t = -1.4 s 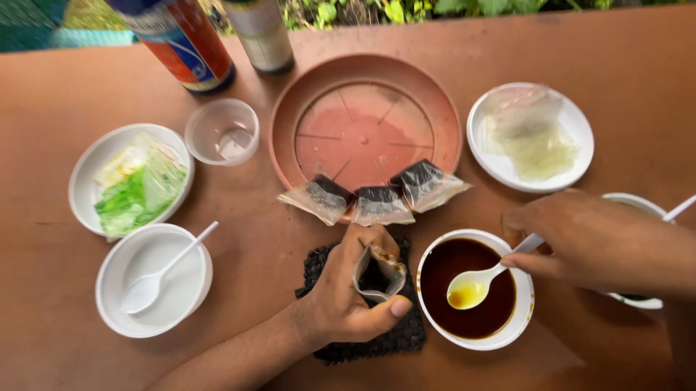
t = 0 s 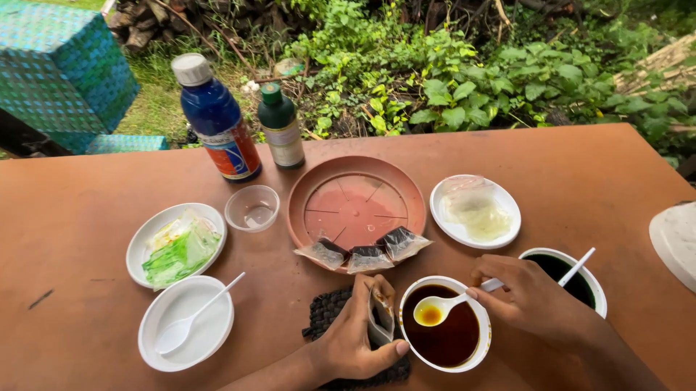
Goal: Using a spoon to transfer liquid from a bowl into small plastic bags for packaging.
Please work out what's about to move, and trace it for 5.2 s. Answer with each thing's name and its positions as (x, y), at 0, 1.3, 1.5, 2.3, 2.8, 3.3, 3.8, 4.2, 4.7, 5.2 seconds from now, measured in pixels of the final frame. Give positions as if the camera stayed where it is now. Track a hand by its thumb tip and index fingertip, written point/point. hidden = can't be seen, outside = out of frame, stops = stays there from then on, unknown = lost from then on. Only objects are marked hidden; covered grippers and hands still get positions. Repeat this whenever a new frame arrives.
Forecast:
yellow-stained white plastic spoon: (455, 301) (452, 307) (452, 307) (461, 292) (437, 278) (431, 284) (423, 286) (423, 294) (417, 299) (459, 284)
right hand: (468, 290)/(478, 295) (462, 303)/(481, 301) (462, 304)/(482, 300) (478, 288)/(498, 282) (450, 275)/(463, 260) (446, 281)/(466, 266) (435, 284)/(460, 272) (439, 298)/(466, 272) (435, 301)/(468, 282) (472, 278)/(483, 265)

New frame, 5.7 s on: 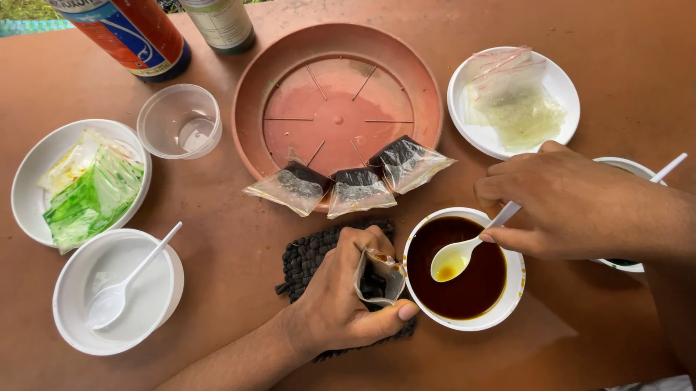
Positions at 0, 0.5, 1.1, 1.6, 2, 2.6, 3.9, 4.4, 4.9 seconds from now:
yellow-stained white plastic spoon: (474, 242) (485, 266) (499, 255) (497, 235) (454, 239) (442, 252) (473, 242) (474, 267) (486, 270)
right hand: (484, 239)/(511, 228) (486, 267)/(504, 250) (506, 252)/(537, 233) (513, 226)/(536, 215) (476, 237)/(496, 217) (466, 259)/(503, 221) (486, 237)/(518, 223) (479, 261)/(509, 251) (493, 265)/(524, 249)

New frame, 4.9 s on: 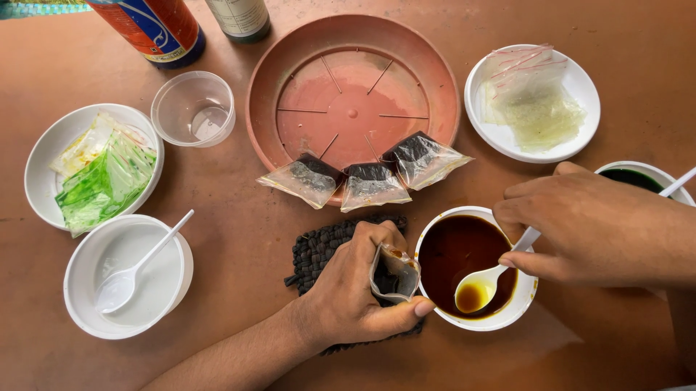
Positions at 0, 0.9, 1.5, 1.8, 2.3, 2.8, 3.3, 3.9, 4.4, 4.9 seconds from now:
yellow-stained white plastic spoon: (497, 270) (494, 235) (454, 253) (451, 258) (511, 224) (509, 236) (495, 218) (482, 238) (496, 233) (496, 235)
small open clear zip bag: (394, 275) (395, 275) (396, 284) (396, 275) (392, 278) (347, 307) outside (375, 277) stops
left hand: (428, 304)/(394, 255) (429, 304)/(395, 253) (432, 305)/(389, 260) (431, 305)/(394, 256) (424, 307)/(391, 261) (363, 380)/(373, 274) unknown
right hand: (504, 266)/(537, 251) (516, 222)/(532, 217) (487, 258)/(514, 224) (491, 266)/(525, 235) (550, 218)/(554, 194) (538, 229)/(551, 221) (515, 208)/(528, 210) (500, 222)/(522, 226) (512, 218)/(545, 224) (512, 221)/(541, 224)

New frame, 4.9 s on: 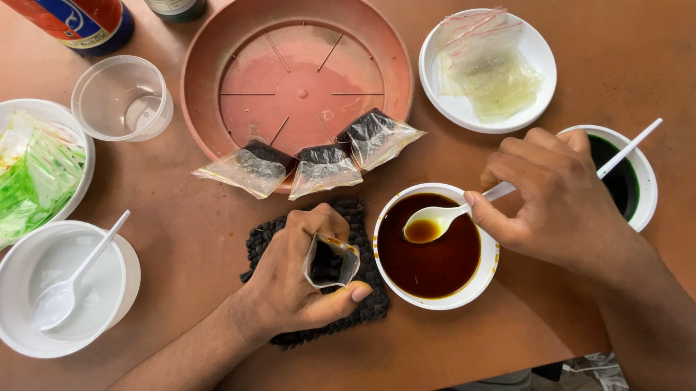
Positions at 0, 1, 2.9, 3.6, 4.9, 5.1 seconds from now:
yellow-stained white plastic spoon: (457, 211) (419, 210) (399, 234) (466, 208) (462, 253) (465, 236)
right hand: (471, 195)/(499, 196) (432, 184)/(472, 185) (444, 245)/(497, 235) (485, 186)/(507, 186) (472, 236)/(501, 233) (482, 211)/(507, 212)

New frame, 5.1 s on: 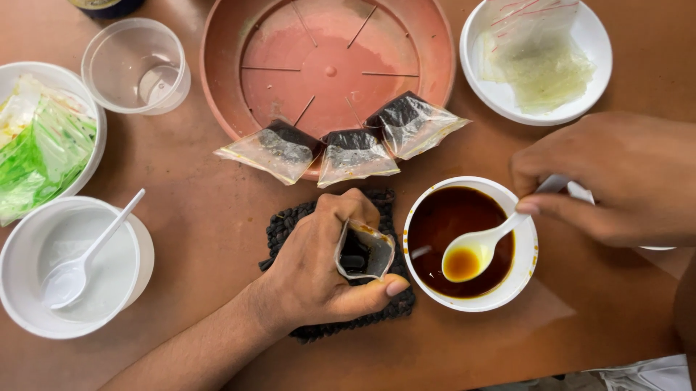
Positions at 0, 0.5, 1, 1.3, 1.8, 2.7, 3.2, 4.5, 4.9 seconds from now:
yellow-stained white plastic spoon: (498, 232) (504, 198) (472, 209) (470, 219) (446, 233) (505, 193) (502, 204) (498, 247) (503, 227)
right hand: (521, 207)/(547, 209) (539, 173)/(552, 188) (530, 200)/(523, 180) (543, 213)/(534, 190) (513, 226)/(519, 205) (531, 170)/(558, 175) (522, 185)/(554, 186) (509, 232)/(536, 231) (521, 203)/(550, 204)

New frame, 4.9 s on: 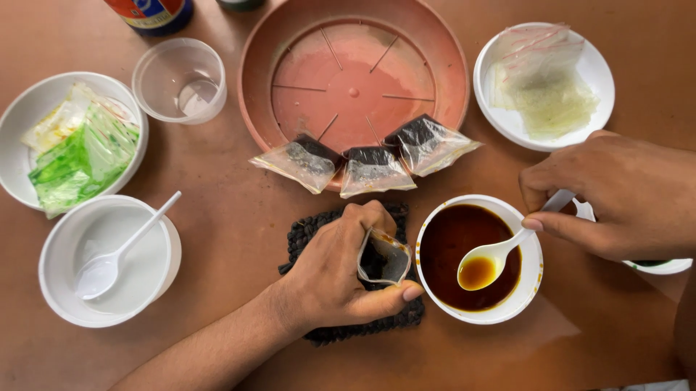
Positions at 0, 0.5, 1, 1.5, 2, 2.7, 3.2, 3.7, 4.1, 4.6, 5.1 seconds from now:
yellow-stained white plastic spoon: (509, 244) (510, 222) (488, 210) (465, 227) (447, 234) (520, 222) (505, 228) (495, 262) (504, 245) (492, 210) (459, 226)
right hand: (526, 222)/(554, 225) (533, 201)/(551, 206) (525, 196)/(529, 204) (509, 221)/(514, 212) (507, 234)/(525, 223) (546, 203)/(580, 213) (523, 219)/(567, 214) (500, 250)/(531, 248) (520, 229)/(553, 228) (526, 191)/(534, 205) (499, 219)/(513, 218)

